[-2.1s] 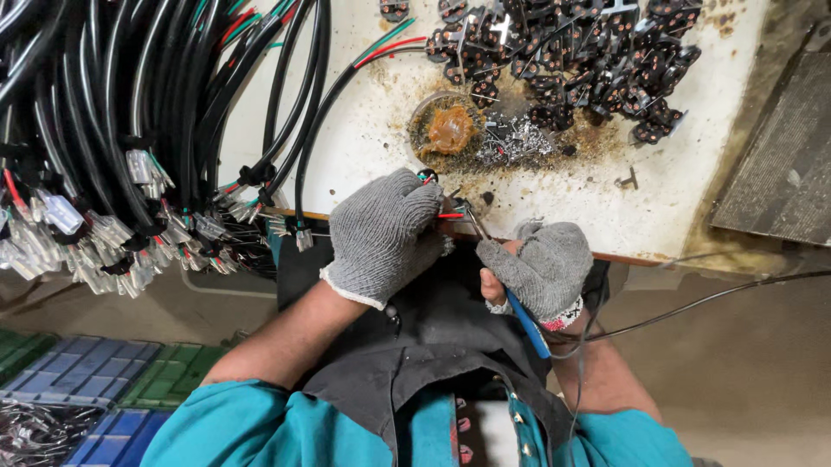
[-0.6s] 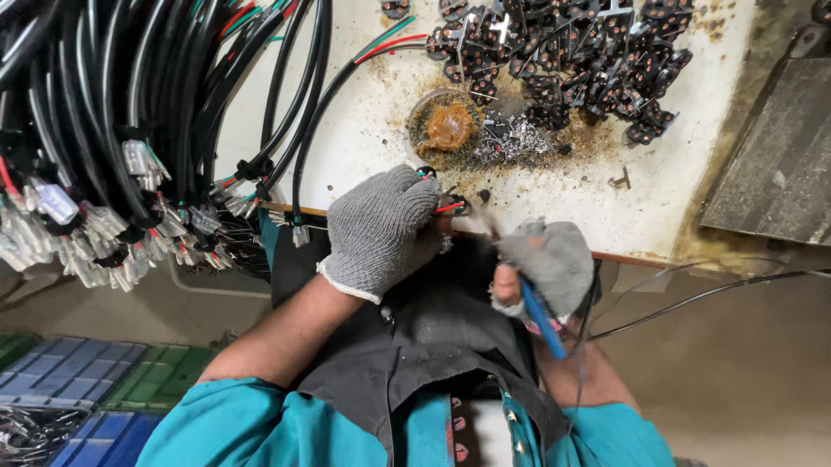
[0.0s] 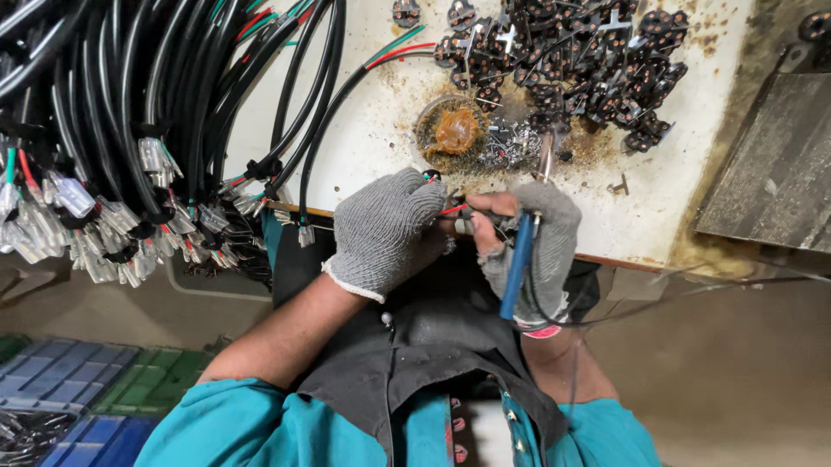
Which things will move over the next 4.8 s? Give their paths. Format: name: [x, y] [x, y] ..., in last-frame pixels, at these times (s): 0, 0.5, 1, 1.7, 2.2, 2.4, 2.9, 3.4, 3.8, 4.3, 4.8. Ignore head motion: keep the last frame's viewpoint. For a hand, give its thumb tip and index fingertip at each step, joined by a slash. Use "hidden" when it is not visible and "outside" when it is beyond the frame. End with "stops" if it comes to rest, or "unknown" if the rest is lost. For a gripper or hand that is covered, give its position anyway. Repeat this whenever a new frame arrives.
blue-handled soldering iron: [526, 233] [542, 220] [543, 233] [537, 265] [550, 267] [550, 274] [533, 263] [566, 237] [565, 240] [550, 237] [519, 253]
pair of black cables with round connectors: [435, 205] [437, 202] [440, 214] [443, 239] [435, 237] [431, 237] [435, 239] [366, 141] [383, 131] [364, 171] [440, 238]
left hand: [442, 231]/[439, 204] [448, 217]/[435, 203] [451, 226]/[451, 204] [441, 266]/[449, 247] [459, 257]/[451, 245] [456, 253]/[449, 238] [453, 264]/[449, 251] [400, 166]/[382, 168] [419, 151]/[401, 143] [408, 190]/[385, 192] [445, 270]/[436, 257]
right hand: [482, 216]/[525, 199] [462, 210]/[483, 205] [477, 218]/[539, 195] [477, 247]/[487, 250] [497, 257]/[534, 234] [493, 242]/[501, 240] [471, 254]/[501, 240] [516, 211]/[568, 215] [504, 213]/[527, 213] [495, 211]/[506, 203] [462, 248]/[471, 225]

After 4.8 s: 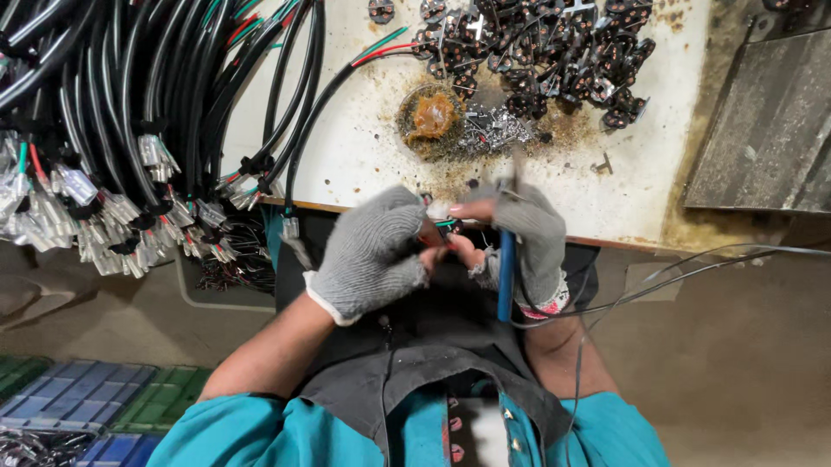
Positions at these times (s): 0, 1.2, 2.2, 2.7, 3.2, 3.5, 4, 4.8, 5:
blue-handled soldering iron: [508, 237] [490, 234] [504, 283] [493, 297] [490, 296] [502, 297] [493, 297] [580, 227] [596, 170]
pair of black cables with round connectors: [430, 227] [419, 209] stops
left hand: [436, 258]/[426, 245] [430, 223]/[421, 213] [432, 228]/[423, 212] [436, 224]/[423, 211] [434, 219]/[419, 209] [436, 225]/[423, 209] [439, 222]/[426, 206] [436, 207]/[421, 210] [438, 205]/[421, 208]
right hand: [452, 236]/[459, 212] [449, 226]/[454, 196] [479, 268]/[478, 248] [480, 283]/[475, 268] [472, 288]/[467, 276] [486, 271]/[479, 264] [477, 284]/[489, 291] [561, 232]/[593, 186] [543, 146]/[599, 135]

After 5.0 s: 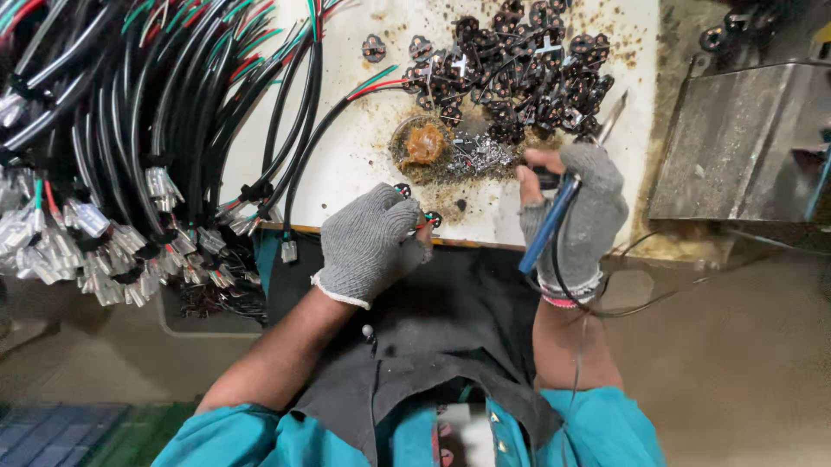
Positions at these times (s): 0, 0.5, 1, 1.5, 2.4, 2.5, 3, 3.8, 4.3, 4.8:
blue-handled soldering iron: [569, 189] [562, 203] [493, 238] [469, 252] [486, 251] [488, 256] [503, 245] [493, 236] [485, 256] [489, 258]
pair of black cables with round connectors: [412, 223] [412, 219] [411, 219] [409, 218] [420, 254] [416, 258] [375, 241] outside outside outside
black cables with red and green wire ends: [277, 117] [277, 117] [277, 117] [277, 117] [277, 117] [277, 117] [277, 117] hidden hidden outside
left hand: [426, 224]/[411, 227] [426, 220]/[412, 224] [429, 226]/[412, 222] [424, 226]/[408, 220] [425, 279]/[436, 263] [418, 284]/[435, 253] [359, 269]/[368, 240] outside outside outside
right hand: [520, 169]/[569, 158] [511, 187]/[561, 160] [451, 230]/[485, 213] [438, 228]/[433, 216] [439, 271]/[450, 241] [447, 270]/[463, 241] [447, 265]/[466, 228] [446, 238]/[471, 219] [448, 244]/[447, 237] [448, 243]/[444, 240]

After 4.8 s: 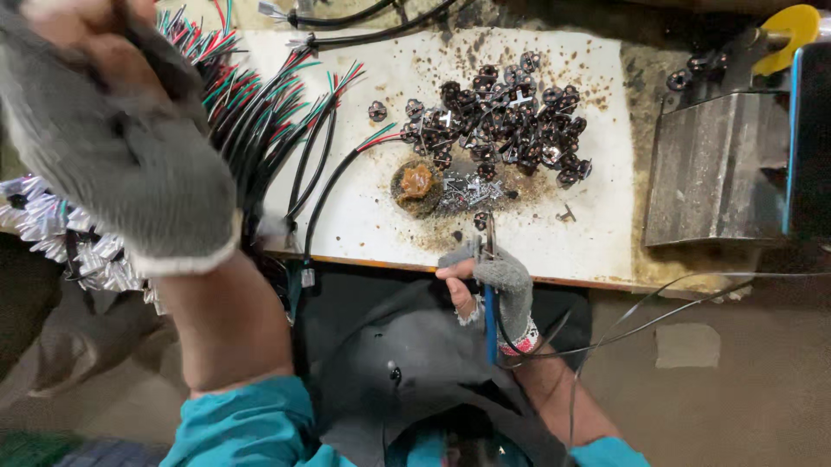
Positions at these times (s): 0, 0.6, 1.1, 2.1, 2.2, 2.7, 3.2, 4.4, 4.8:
blue-handled soldering iron: [490, 288] [528, 294] [492, 291] [502, 296] [497, 289] [515, 301] [514, 304] [486, 274] [510, 276]
black cables with red and green wire ends: [156, 65] [404, 299] [392, 273] [425, 294] [422, 301] [419, 316] [418, 313] [365, 226] [407, 272]
small round black connector: [482, 221] [482, 221] [457, 261] [465, 240] [465, 240] [465, 240] [465, 240] [450, 245] [441, 247]
left hand: [138, 33]/[154, 38] [396, 283]/[400, 284] [396, 276]/[401, 264] [425, 285]/[419, 289] [427, 293]/[417, 302] [432, 321]/[433, 300] [432, 315]/[424, 300] [396, 221]/[383, 216] [427, 275]/[421, 263]
right hand: [451, 274]/[447, 271] [477, 275]/[478, 264] [464, 263]/[465, 253] [447, 290]/[453, 281] [442, 284]/[456, 273] [452, 312]/[460, 304] [454, 306]/[456, 302] [458, 259]/[461, 255] [465, 286]/[477, 256]

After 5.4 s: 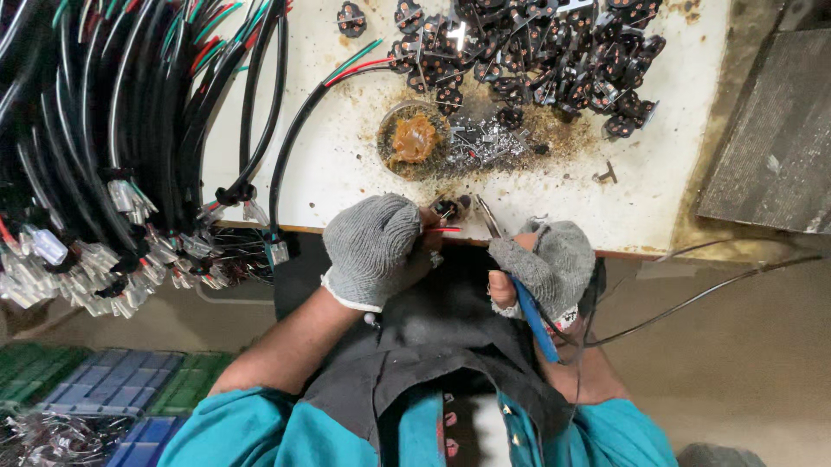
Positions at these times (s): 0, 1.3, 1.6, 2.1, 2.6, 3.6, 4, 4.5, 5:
blue-handled soldering iron: [518, 283] [509, 287] [508, 290] [514, 292] [504, 293] [547, 249] [526, 223] [532, 228] [523, 258]
small round black connector: [445, 209] [445, 209] [445, 209] [445, 209] [445, 209] [448, 208] [449, 207] [451, 215] [420, 212]
left hand: [436, 235]/[431, 225] [438, 223]/[425, 225] [440, 226]/[429, 220] [441, 222]/[423, 226] [439, 227]/[422, 223] [440, 222]/[426, 219] [441, 230]/[430, 217] [435, 253]/[437, 232] [439, 260]/[422, 255]
right hand: [474, 292]/[496, 241] [480, 279]/[483, 251] [482, 278]/[482, 255] [488, 283]/[489, 264] [482, 274]/[495, 272] [525, 243]/[540, 212] [461, 216]/[494, 197] [456, 222]/[473, 219] [456, 247]/[468, 249]

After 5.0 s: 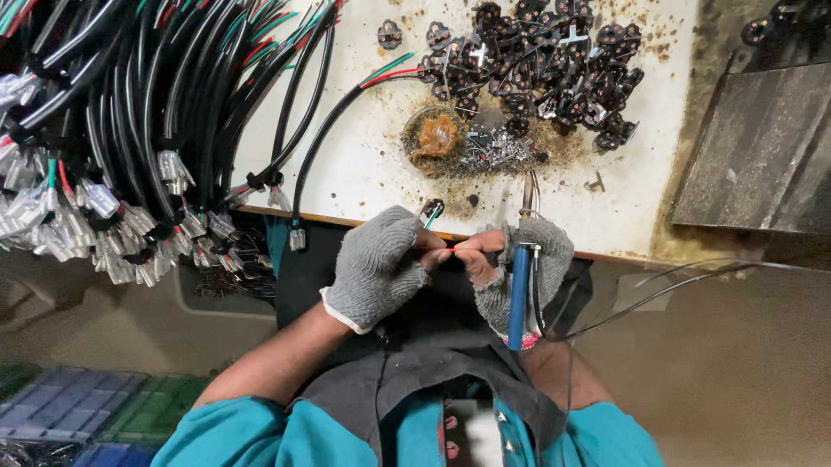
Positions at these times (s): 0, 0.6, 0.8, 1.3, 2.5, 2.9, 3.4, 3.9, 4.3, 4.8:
blue-handled soldering iron: [522, 257] [524, 230] [523, 233] [511, 250] [483, 247] [482, 243] [480, 244] [496, 290] [498, 290] [486, 298]
black cables with red and green wire ends: [418, 239] [371, 150] [374, 150] [383, 233] [418, 224] [419, 222] [423, 220] [422, 222] [426, 225] [428, 227]
small round black connector: [434, 208] [397, 114] [394, 112] [424, 216] [439, 213] [438, 211] [441, 211] [441, 211] [443, 214] [445, 217]
left hand: [444, 258]/[430, 252] [405, 162]/[393, 158] [405, 160]/[394, 156] [411, 257]/[402, 248] [430, 239]/[423, 226] [427, 239]/[426, 224] [430, 211]/[427, 208] [433, 228]/[425, 222] [436, 233]/[430, 216] [438, 247]/[434, 215]
right hand: [462, 245]/[472, 248] [475, 207]/[482, 206] [475, 210]/[483, 208] [449, 238]/[469, 214] [445, 235]/[449, 212] [444, 236]/[448, 211] [443, 227]/[447, 208] [459, 280]/[468, 253] [472, 278]/[468, 255] [468, 279]/[462, 256]

